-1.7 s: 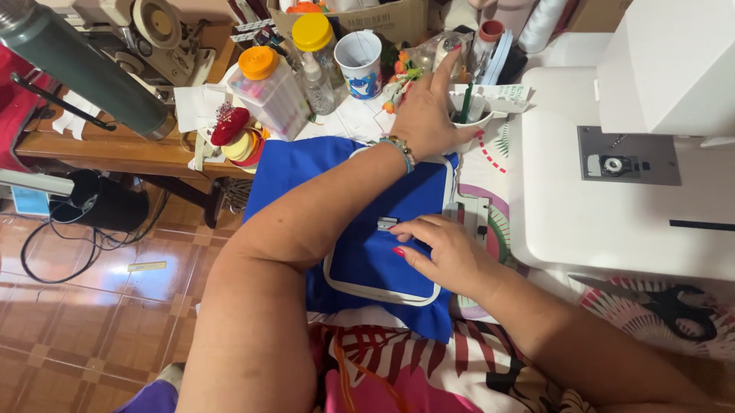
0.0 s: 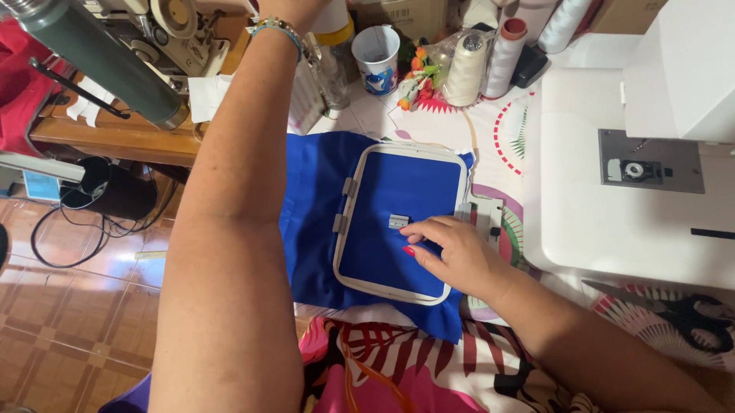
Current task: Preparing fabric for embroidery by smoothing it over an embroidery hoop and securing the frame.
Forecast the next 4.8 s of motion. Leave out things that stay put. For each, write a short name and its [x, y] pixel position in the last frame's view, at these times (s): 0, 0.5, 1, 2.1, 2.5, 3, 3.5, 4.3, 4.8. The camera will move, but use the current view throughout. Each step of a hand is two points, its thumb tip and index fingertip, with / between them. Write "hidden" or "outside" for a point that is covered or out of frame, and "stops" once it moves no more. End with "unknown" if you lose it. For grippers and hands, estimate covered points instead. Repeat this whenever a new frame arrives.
small grey hoop clip: [399, 221] [399, 221] [399, 221] [447, 241] [450, 246] [453, 251] [457, 258] stops
right hand: [412, 247]/[402, 234] [412, 245]/[402, 231] [420, 239]/[410, 229] [452, 241]/[443, 237] [500, 250]/[479, 262] [465, 243]/[477, 256] [430, 349]/[418, 297] [426, 297]/[429, 294] [402, 290]/[406, 282]

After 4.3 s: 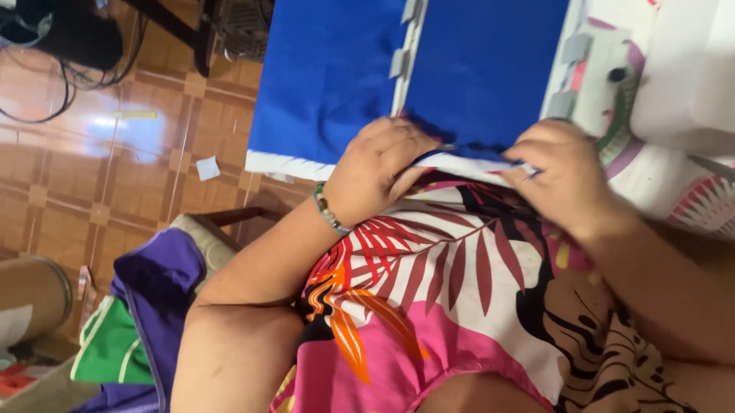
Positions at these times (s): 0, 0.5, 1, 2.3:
blue fabric with white backing in embroidery hoop: [442, 63] [455, 71] [452, 71] [453, 95]
left hand: [431, 168]/[441, 144] [423, 166]/[435, 140] [427, 136]/[426, 131] [420, 260]/[419, 235]
right hand: [498, 164]/[503, 160] [471, 154]/[479, 143] [475, 141]/[489, 115] [553, 209]/[473, 203]

